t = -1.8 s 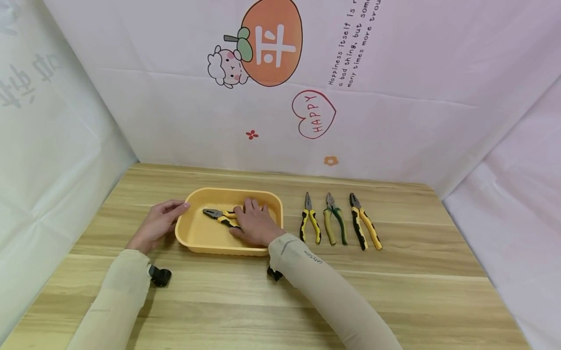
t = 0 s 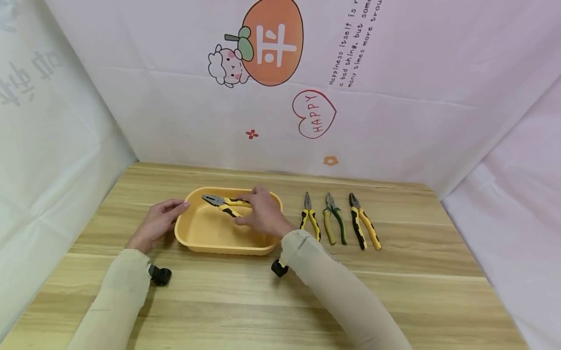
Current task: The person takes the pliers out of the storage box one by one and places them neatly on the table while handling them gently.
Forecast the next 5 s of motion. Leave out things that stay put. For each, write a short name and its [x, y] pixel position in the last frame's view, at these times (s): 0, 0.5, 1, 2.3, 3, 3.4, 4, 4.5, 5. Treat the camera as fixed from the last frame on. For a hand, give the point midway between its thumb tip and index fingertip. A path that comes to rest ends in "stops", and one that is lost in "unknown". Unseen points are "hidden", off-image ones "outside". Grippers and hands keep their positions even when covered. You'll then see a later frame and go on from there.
yellow and black combination pliers: [226, 204] [234, 200] [247, 198] [285, 198] [307, 198] [314, 198] [320, 198] [331, 199] [349, 196]
right hand: [239, 210] [248, 207] [262, 204] [298, 204] [320, 205] [327, 205] [332, 205] [342, 206] [359, 204]

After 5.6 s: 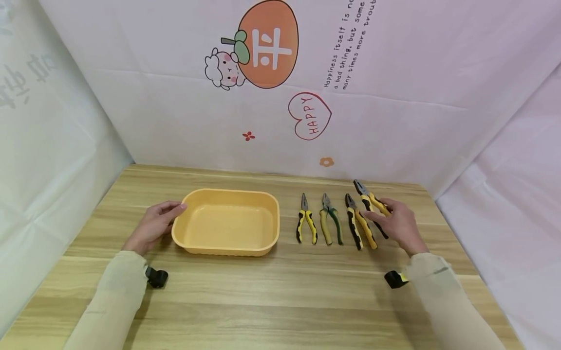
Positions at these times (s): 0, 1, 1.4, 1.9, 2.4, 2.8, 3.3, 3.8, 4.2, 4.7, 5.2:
yellow and black combination pliers: [368, 199] [385, 211] [382, 214] stops
right hand: [376, 206] [390, 219] stops

